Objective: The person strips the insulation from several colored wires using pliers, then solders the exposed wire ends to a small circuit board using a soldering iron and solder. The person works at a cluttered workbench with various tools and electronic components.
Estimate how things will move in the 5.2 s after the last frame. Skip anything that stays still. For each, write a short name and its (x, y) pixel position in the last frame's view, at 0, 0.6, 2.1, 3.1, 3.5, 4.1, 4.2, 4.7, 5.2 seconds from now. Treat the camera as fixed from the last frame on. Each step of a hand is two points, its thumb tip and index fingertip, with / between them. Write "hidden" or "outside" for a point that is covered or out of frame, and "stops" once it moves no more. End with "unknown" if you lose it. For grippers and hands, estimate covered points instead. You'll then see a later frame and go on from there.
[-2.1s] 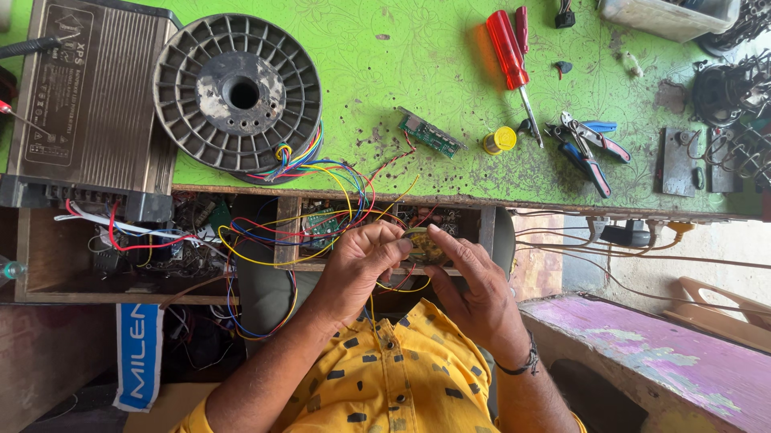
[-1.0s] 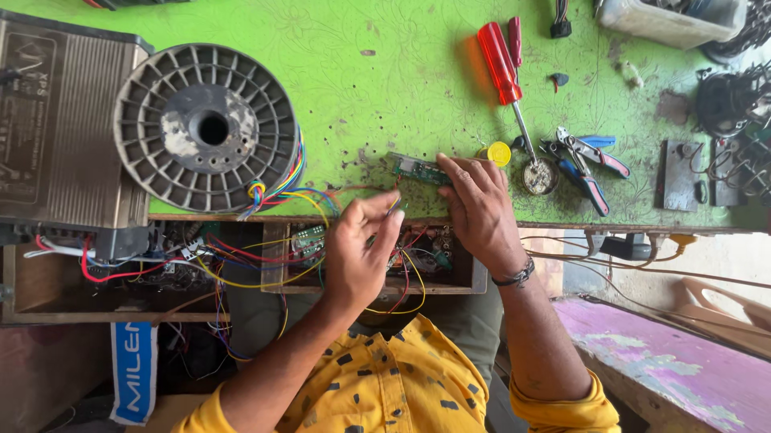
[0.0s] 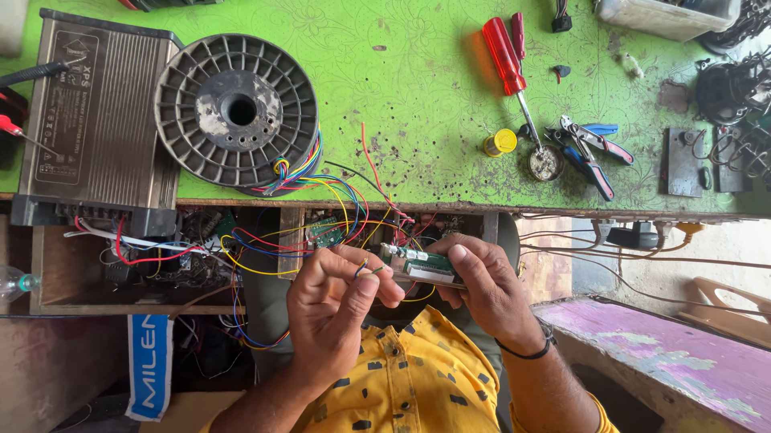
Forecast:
small green circuit board: (422, 263) (422, 267) (423, 193) (419, 189) (426, 186) stops
yellow soldering iron: hidden hidden hidden outside outside (662, 223) (641, 228) (549, 247) (644, 243)
thin yellow wire: (422, 297) (421, 296) (428, 276) (433, 284) (443, 282) stops
left hand: (369, 278)/(365, 279) (367, 281)/(362, 281) (412, 220)/(405, 221) (413, 215)/(404, 215) (396, 242)/(384, 245) (381, 246)/(366, 248) (387, 249)/(373, 251) (368, 264)/(351, 267) (377, 274)/(364, 271)
right hand: (456, 248)/(428, 263) (456, 253)/(429, 265) (436, 219)/(448, 192) outside/(752, 309) outside outside (765, 324)/(742, 321) (577, 250)/(561, 252) (676, 261)/(659, 249)

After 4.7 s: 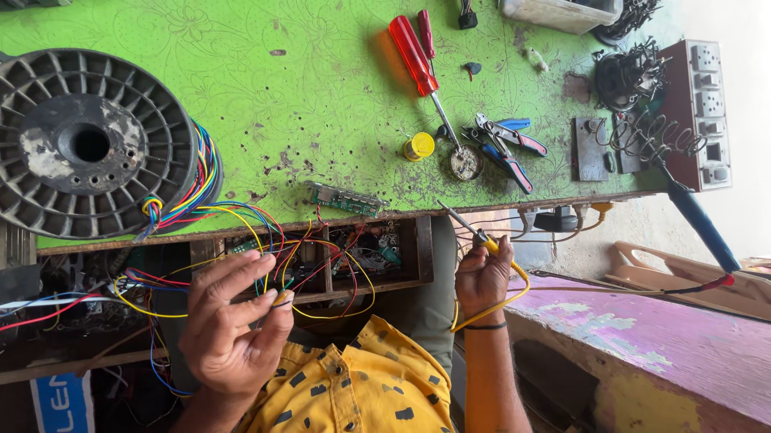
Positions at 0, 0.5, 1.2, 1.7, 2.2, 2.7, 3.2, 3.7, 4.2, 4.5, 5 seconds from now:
yellow soldering iron: (484, 238) (562, 232) (538, 212) (547, 204) (505, 244) (491, 240) (441, 308) (409, 279) (375, 273) (381, 273) (377, 278)
pink and black handled cutters: (506, 146) (506, 146) (506, 146) (506, 146) (506, 146) (506, 146) (506, 146) (506, 146) (506, 146) (555, 196) (457, 214)
thin yellow wire: (370, 298) (371, 298) (369, 298) (367, 300) (367, 296) (369, 295) (311, 316) (307, 314) (293, 309) (292, 312) (287, 305)
left hand: (291, 292)/(271, 299) (305, 300)/(288, 299) (306, 298)/(287, 300) (308, 300)/(289, 302) (312, 300)/(294, 302) (334, 312)/(317, 307) (406, 329)/(409, 330) (408, 319)/(411, 319) (393, 304)/(388, 300) (397, 310)/(390, 305) (389, 313)/(384, 308)
right hand: (510, 237)/(496, 241) (591, 245)/(576, 234) (562, 203)/(557, 204) (562, 201)/(554, 207) (542, 243)/(523, 244) (521, 238)/(502, 239) (432, 328)/(462, 327) (468, 293)/(495, 282) (500, 179)/(533, 120) (524, 205)/(537, 180) (469, 244)/(459, 198)

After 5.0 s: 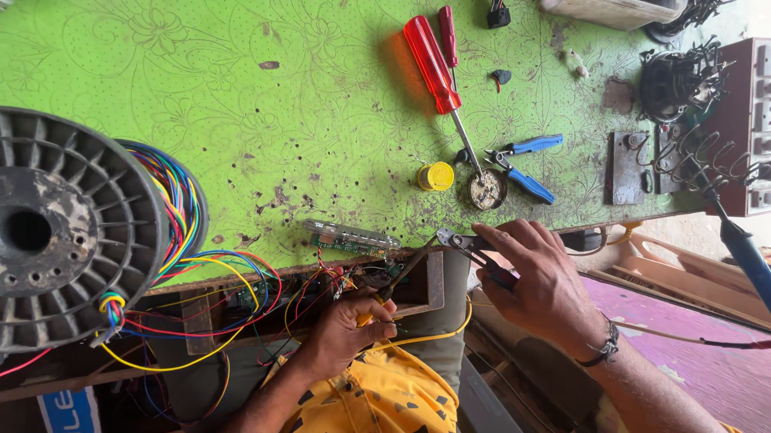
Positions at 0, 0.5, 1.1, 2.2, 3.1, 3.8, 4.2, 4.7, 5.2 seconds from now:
right hand: (485, 273)/(476, 223) (483, 281)/(474, 220) (483, 285)/(470, 232) (480, 291)/(466, 234) (478, 291)/(471, 228) (483, 285)/(467, 233) (476, 294)/(471, 229) (475, 291)/(471, 229) (480, 289)/(477, 225)

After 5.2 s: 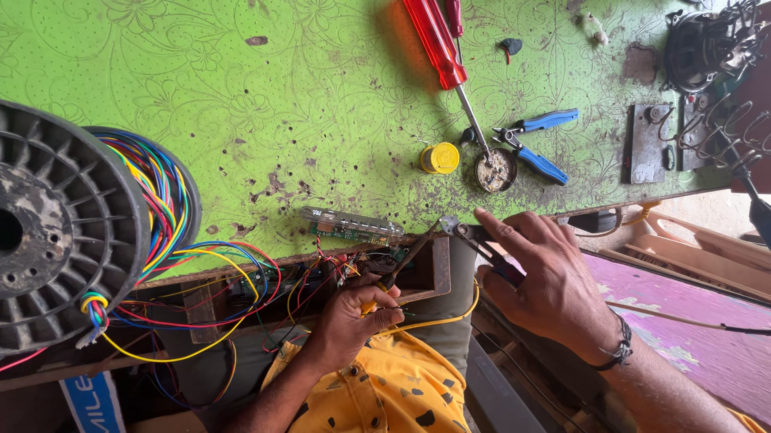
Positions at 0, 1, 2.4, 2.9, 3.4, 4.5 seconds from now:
yellow soldering iron: (385, 284) (386, 284) (691, 273) (566, 233) (564, 231) (570, 240)
pink and black handled cutters: (481, 245) (478, 244) (572, 137) stops
thin yellow wire: (289, 312) (290, 312) (373, 313) (380, 305) stops
left hand: (402, 317)/(396, 312) (401, 318)/(396, 312) (367, 381)/(370, 379) (342, 348)/(343, 343) (340, 344)/(341, 339) (338, 343)/(339, 338)
right hand: (487, 274)/(485, 209) (483, 275)/(474, 217) (715, 312)/(712, 300) (593, 259)/(595, 248) (589, 256)/(593, 246) (609, 268)/(608, 260)

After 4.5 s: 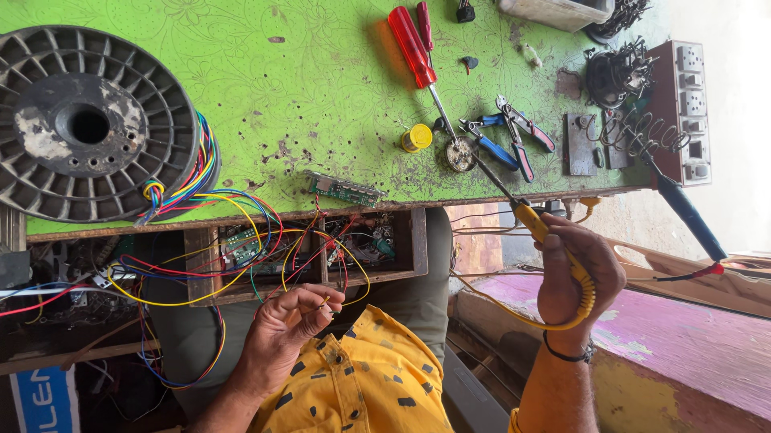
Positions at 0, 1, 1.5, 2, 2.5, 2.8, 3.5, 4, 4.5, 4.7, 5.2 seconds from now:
yellow soldering iron: (525, 215) (471, 82) (616, 267) (544, 267) (561, 263) (545, 249) (494, 232) (491, 232) (490, 229) (490, 229) (545, 241)
left hand: (326, 315)/(326, 312) (326, 320)/(326, 316) (341, 222)/(326, 220) (346, 218)/(332, 224) (342, 227)/(325, 232) (335, 225)/(315, 230) (331, 228)/(311, 234) (335, 227)/(316, 233) (336, 232)/(318, 237) (339, 244)/(321, 244) (349, 227)/(335, 225)
right hand: (557, 236)/(556, 229) (410, 146)/(426, 121) (635, 291)/(608, 261) (607, 293)/(593, 280) (620, 291)/(596, 280) (608, 276)/(593, 264) (540, 257)/(526, 247) (540, 259)/(527, 248) (537, 254)/(525, 244) (537, 255)/(522, 247) (613, 253)/(597, 237)

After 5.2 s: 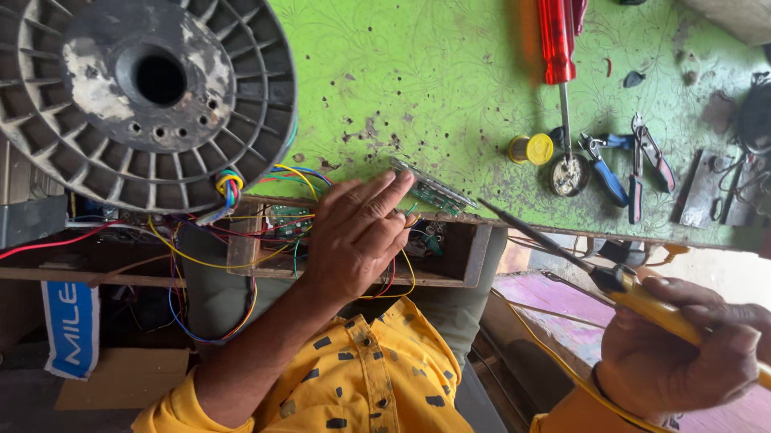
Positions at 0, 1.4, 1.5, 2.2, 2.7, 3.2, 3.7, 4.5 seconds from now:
yellow soldering iron: (629, 295) (602, 250) (602, 250) (593, 245) (597, 244) (599, 245) (636, 278) (650, 313)
thin yellow wire: (411, 285) (409, 274) (409, 274) (409, 274) (409, 274) (409, 273) (409, 274) (418, 308)
left hand: (411, 225)/(398, 221) (429, 216)/(408, 229) (429, 215)/(407, 229) (428, 215)/(409, 227) (429, 215)/(411, 226) (428, 214)/(410, 225) (428, 213)/(410, 224) (433, 180)/(422, 168)
right hand: (719, 339)/(699, 311) (714, 258)/(668, 275) (711, 258)/(666, 275) (699, 252)/(657, 271) (712, 258)/(677, 268) (719, 261)/(679, 268) (765, 325)/(726, 312) (731, 380)/(693, 357)

